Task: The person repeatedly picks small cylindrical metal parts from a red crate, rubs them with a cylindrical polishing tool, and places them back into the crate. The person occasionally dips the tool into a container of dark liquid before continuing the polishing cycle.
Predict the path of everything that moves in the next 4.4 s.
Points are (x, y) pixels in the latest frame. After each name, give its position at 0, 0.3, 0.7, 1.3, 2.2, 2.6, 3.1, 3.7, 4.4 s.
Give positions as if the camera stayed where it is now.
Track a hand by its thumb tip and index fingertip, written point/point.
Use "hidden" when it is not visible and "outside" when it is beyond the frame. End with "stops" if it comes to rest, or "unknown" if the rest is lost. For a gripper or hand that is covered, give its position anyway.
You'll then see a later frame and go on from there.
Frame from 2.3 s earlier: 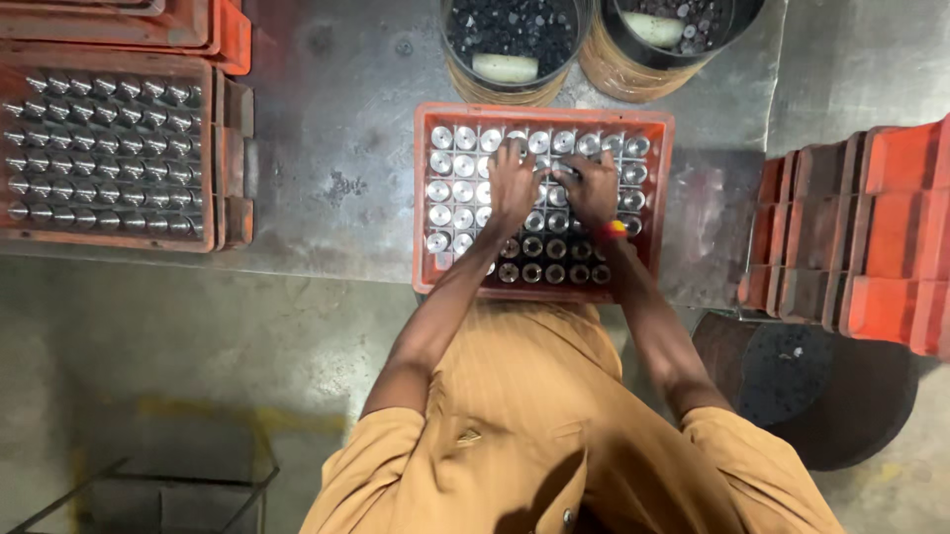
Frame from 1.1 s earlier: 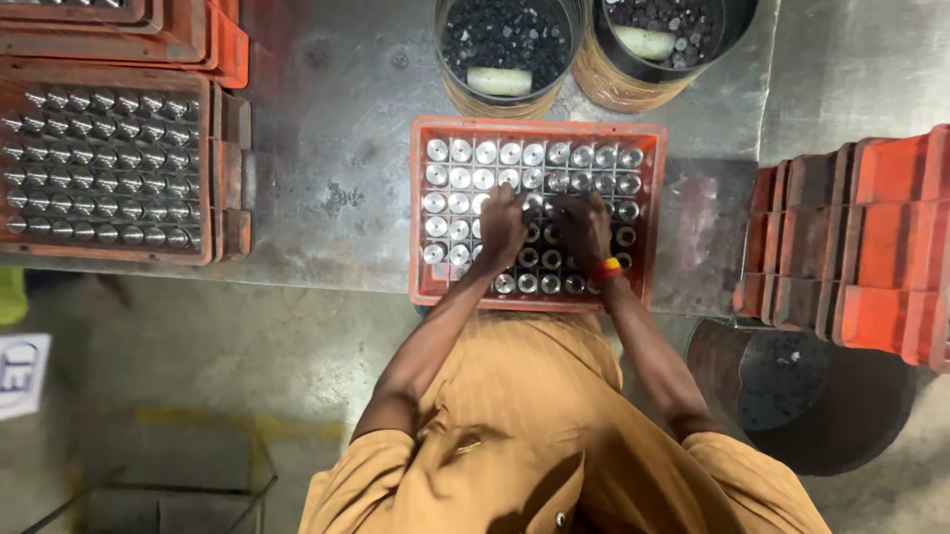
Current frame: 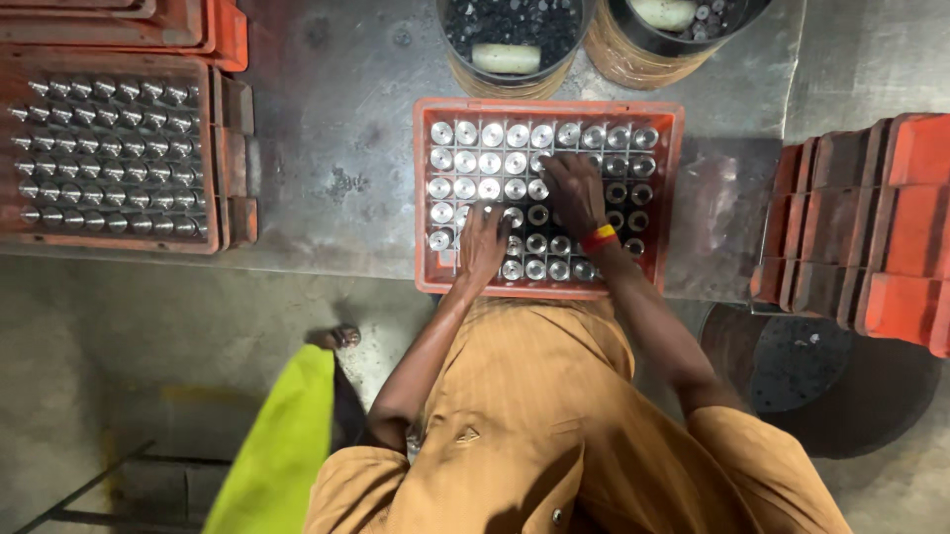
left hand: (505, 221)/(502, 209) (508, 224)/(503, 203) (526, 232)/(522, 201) (529, 210)/(522, 198) (538, 225)/(532, 198) (539, 223)/(533, 199) (522, 223)/(530, 202) (531, 226)/(531, 207) (528, 243)/(538, 224)
right hand: (543, 172)/(544, 161) (544, 164)/(550, 161) (570, 222)/(573, 208) (562, 199)/(563, 185) (568, 138)/(567, 143) (542, 163)/(548, 160) (564, 222)/(564, 208) (573, 233)/(599, 202) (557, 251)/(559, 240)

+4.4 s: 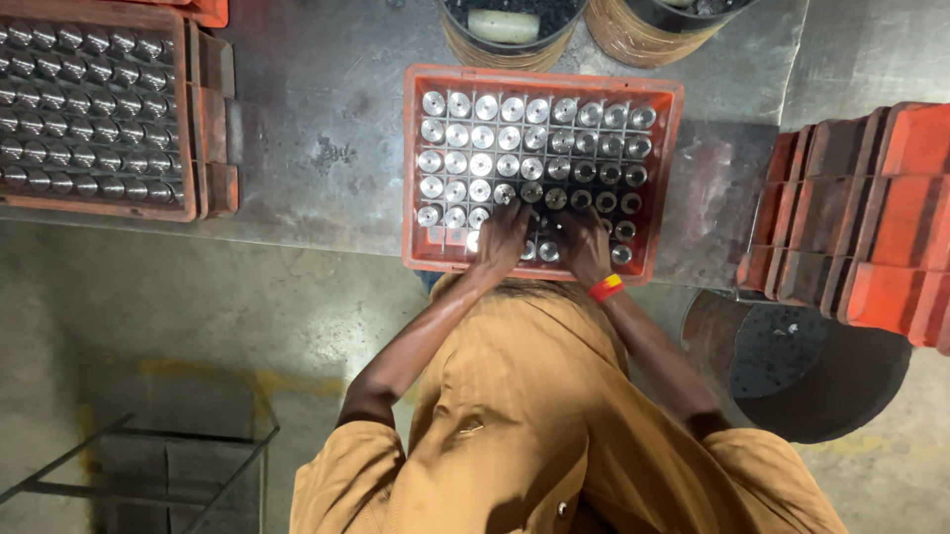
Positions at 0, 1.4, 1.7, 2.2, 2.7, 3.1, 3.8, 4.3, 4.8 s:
shiny metal cylinder: hidden hidden hidden hidden hidden hidden (629, 131) (607, 108) hidden
left hand: (518, 223)/(529, 204) (520, 232)/(527, 218) (520, 245)/(528, 236) (539, 240)/(536, 219) (527, 214)/(536, 205) (596, 117)/(578, 93) (578, 127)/(569, 104) (583, 145)/(568, 132) (549, 106)/(579, 126)
right hand: (548, 232)/(550, 221) (577, 236)/(575, 225) (550, 258)/(547, 250) (591, 234)/(585, 221) (578, 240)/(566, 221) (600, 115)/(609, 91) (619, 132)/(650, 98) (593, 145)/(605, 130) (638, 151)/(643, 132)

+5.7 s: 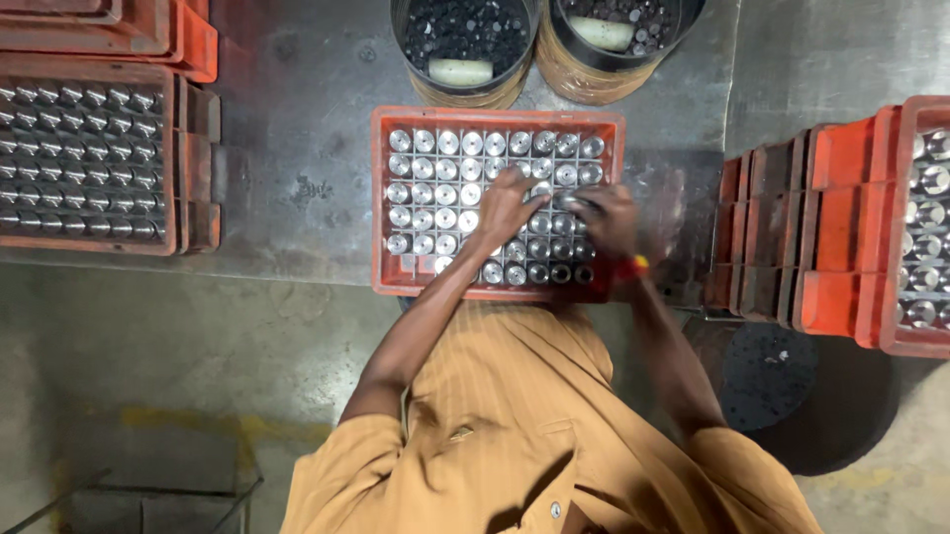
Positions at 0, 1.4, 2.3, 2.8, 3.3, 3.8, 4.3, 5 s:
shiny metal cylinder: hidden hidden hidden hidden (599, 257) (556, 236) hidden hidden
left hand: (547, 199)/(536, 182) (537, 241)/(528, 217) (525, 255)/(541, 222) (538, 261)/(532, 244) (540, 252)/(534, 236) (530, 268)/(538, 252) (544, 257)/(546, 238) (532, 275)/(540, 258)
right hand: (574, 203)/(577, 194) (571, 234)/(566, 220) (572, 260)/(580, 228) (558, 263)/(559, 249) (580, 255)/(586, 237) (580, 268)/(578, 254) (594, 262)/(592, 243) (563, 287)/(559, 268)

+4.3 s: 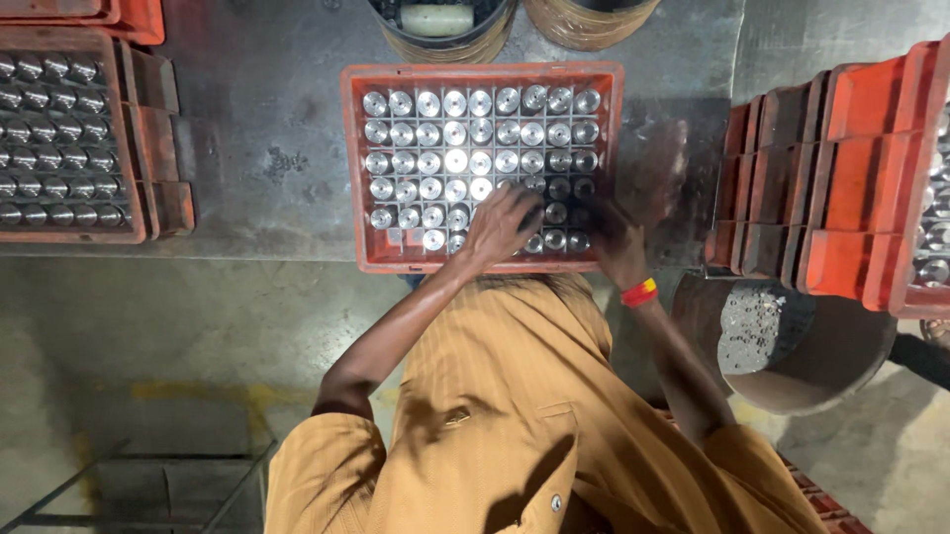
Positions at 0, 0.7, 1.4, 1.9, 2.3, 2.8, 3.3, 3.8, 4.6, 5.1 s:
shiny metal cylinder: hidden hidden hidden hidden hidden (583, 191) (581, 220) hidden hidden hidden
left hand: (539, 221)/(540, 201) (527, 238)/(535, 221) (539, 224)/(537, 215) (525, 236)/(546, 221) (576, 213)/(590, 199) (580, 183)/(580, 171) (583, 212)/(594, 196) (561, 221)/(597, 201) (568, 169)/(574, 145) (587, 153)/(590, 137)
right hand: (592, 224)/(589, 204) (560, 250)/(554, 231) (603, 220)/(598, 209) (583, 247)/(577, 234) (591, 247)/(579, 233) (656, 226)/(657, 212) (584, 257)/(590, 233) (587, 256)/(576, 241) (577, 213)/(585, 188) (589, 183)/(588, 162)

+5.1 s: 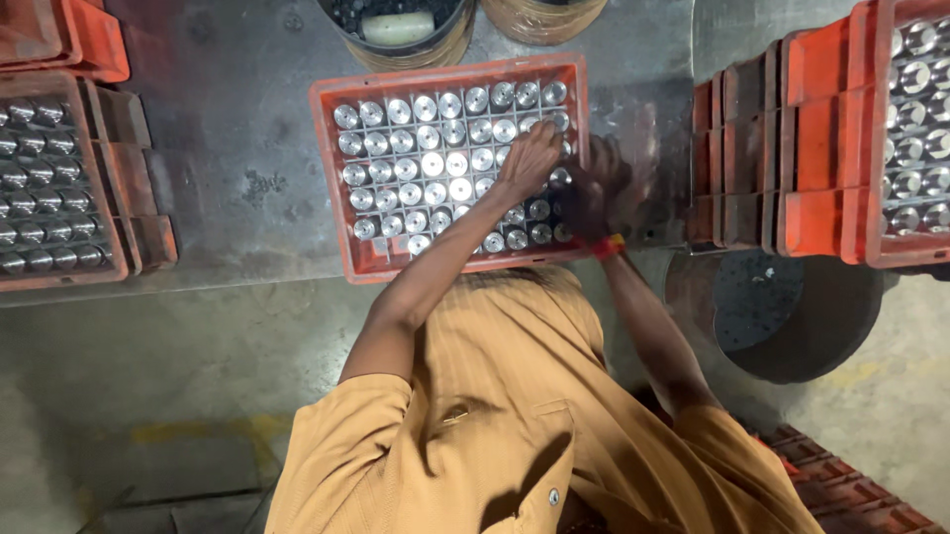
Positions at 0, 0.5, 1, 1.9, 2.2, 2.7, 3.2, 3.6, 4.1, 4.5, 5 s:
red crate of metal cylinders: (453, 169) (453, 169) (453, 169) (453, 169) (453, 169) (453, 169) (453, 169) (459, 173) (463, 188) stops
left hand: (562, 146)/(562, 129) (554, 161)/(552, 135) (544, 110)/(543, 95) (564, 93)/(553, 70) (557, 75)/(544, 61) (546, 111)/(546, 87) (469, 135)/(473, 121) (356, 182)/(328, 188) (346, 182)/(341, 203) (343, 188)/(336, 209) (339, 182)/(335, 203)
right hand: (566, 174)/(562, 154) (555, 204)/(574, 176) (564, 146)/(568, 129) (536, 119)/(556, 76) (571, 116)/(582, 96) (557, 159)/(564, 123) (542, 146)/(548, 114) (576, 81)/(580, 61) outside outside outside

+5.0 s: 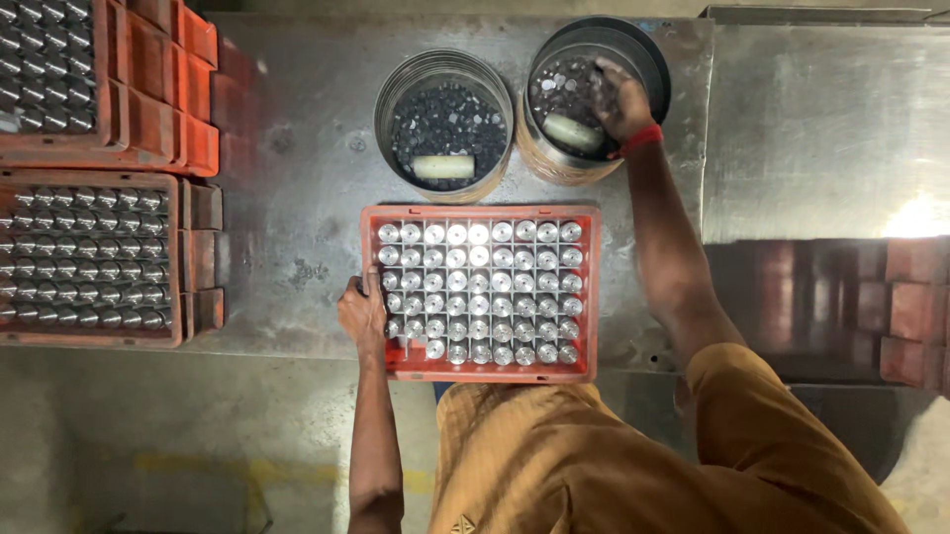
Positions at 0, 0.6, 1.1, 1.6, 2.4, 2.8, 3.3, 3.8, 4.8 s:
handful of small dark caps: (609, 98) (620, 113) (475, 271) (426, 300) (412, 327) (403, 335) (405, 331) (421, 329) (409, 313)
left hand: (373, 268)/(366, 283) (393, 258)/(385, 267) (403, 279)/(400, 269) (422, 283)/(440, 273) (396, 306)/(405, 304) (384, 319)/(397, 316) (394, 312)/(405, 308) (412, 301)/(420, 308) (396, 295)/(409, 293)
right hand: (601, 47)/(592, 42) (640, 68)/(626, 67) (480, 240)/(472, 256) (406, 316)/(395, 309) (449, 286)/(451, 277) (445, 314)/(449, 300) (423, 308)/(428, 302) (440, 290)/(443, 283) (434, 273)/(433, 266)

